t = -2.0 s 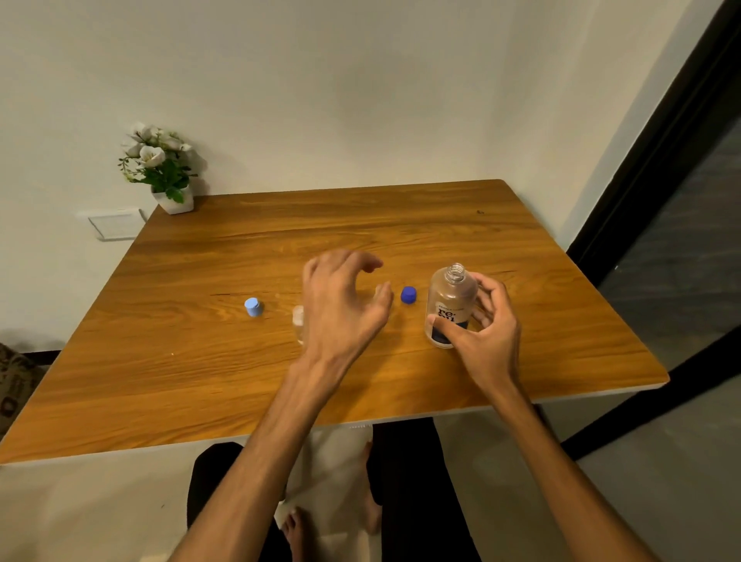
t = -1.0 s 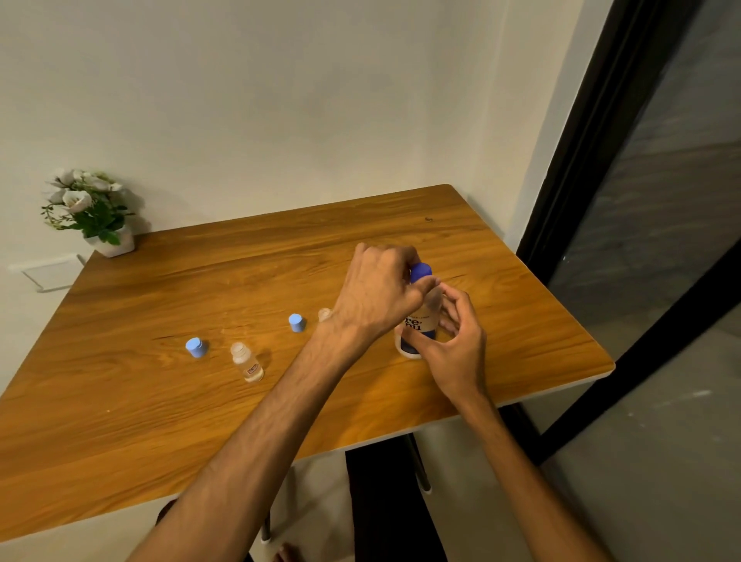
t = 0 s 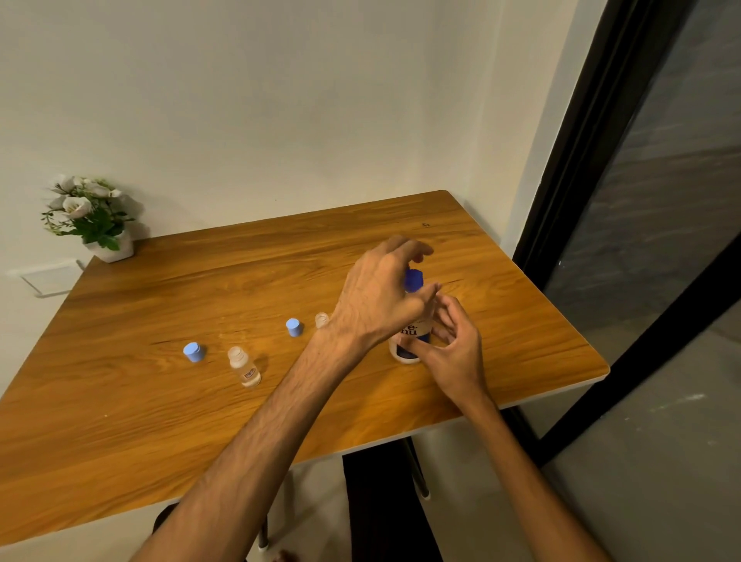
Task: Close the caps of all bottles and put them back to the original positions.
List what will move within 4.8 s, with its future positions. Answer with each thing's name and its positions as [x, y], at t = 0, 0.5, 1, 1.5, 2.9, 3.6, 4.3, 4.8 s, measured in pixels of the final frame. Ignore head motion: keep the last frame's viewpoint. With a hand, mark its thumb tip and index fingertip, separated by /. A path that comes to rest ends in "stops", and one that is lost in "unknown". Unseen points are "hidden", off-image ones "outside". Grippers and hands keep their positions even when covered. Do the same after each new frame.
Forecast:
small clear bottle: [322, 321] [322, 321] [322, 321] [322, 321] [336, 343] [338, 343] [335, 343] hidden
small light blue cap: [294, 327] [294, 327] [294, 327] [294, 327] [322, 321] stops
left hand: [434, 282]/[427, 258] [431, 275]/[417, 265] [429, 272]/[416, 265] [423, 267]/[405, 249] [330, 323]/[318, 321] [338, 328]/[340, 326] [334, 321]/[330, 305] [189, 345]/[189, 324]
right hand: [395, 337]/[427, 291] [396, 338]/[427, 295] [395, 340]/[427, 295] [402, 343]/[442, 297] [323, 347]/[330, 322] [325, 348]/[329, 337] [328, 354]/[327, 328] [266, 368]/[279, 333]

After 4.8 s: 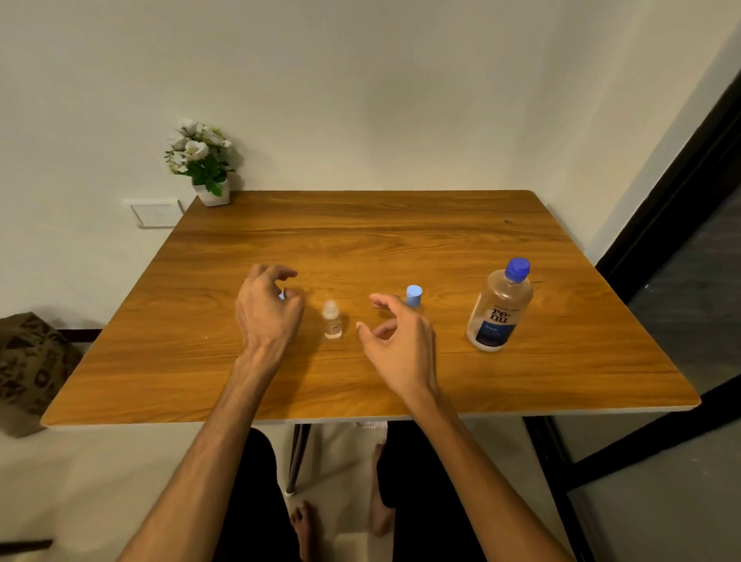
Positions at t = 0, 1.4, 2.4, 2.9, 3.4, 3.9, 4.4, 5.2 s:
large clear bottle with blue label: [499, 309] [499, 309] [499, 309] [499, 309] [505, 299] [370, 174] [262, 172] [257, 165]
dark blue bottle cap: [518, 269] [518, 269] [518, 269] [518, 269] [526, 266] [373, 123] [255, 136] [248, 130]
small light blue cap: [282, 295] [329, 305] stops
left hand: [290, 290]/[291, 272] [339, 308]/[337, 304] [341, 315]/[334, 303] [419, 311]/[413, 286] [500, 318]/[491, 285] [369, 192]/[349, 165] [264, 182]/[250, 169] [276, 209]/[256, 193]
right hand: [358, 325]/[373, 295] [335, 328]/[334, 312] [335, 335]/[333, 315] [441, 327]/[447, 314] [481, 310]/[506, 282] [344, 175]/[367, 157] [248, 174]/[268, 164] [291, 187]/[314, 179]

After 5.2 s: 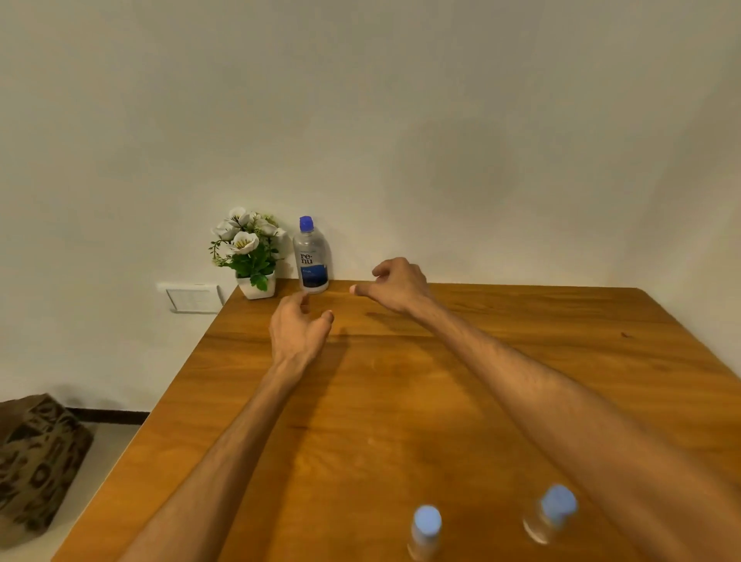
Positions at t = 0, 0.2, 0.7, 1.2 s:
small clear bottle: [544, 524] [544, 524] [544, 524] [437, 406]
small clear bottle: [424, 546] [424, 546] [424, 546] [385, 405]
small light blue cap: [558, 503] [558, 503] [558, 503] [439, 379]
small light blue cap: [426, 523] [426, 523] [426, 523] [385, 380]
left hand: [330, 310]/[307, 288] [345, 329]/[329, 306] [449, 552]/[408, 471] [394, 411]/[376, 386]
right hand: [350, 284]/[375, 271] [391, 293]/[403, 290] [536, 524]/[549, 443] [424, 409]/[436, 384]

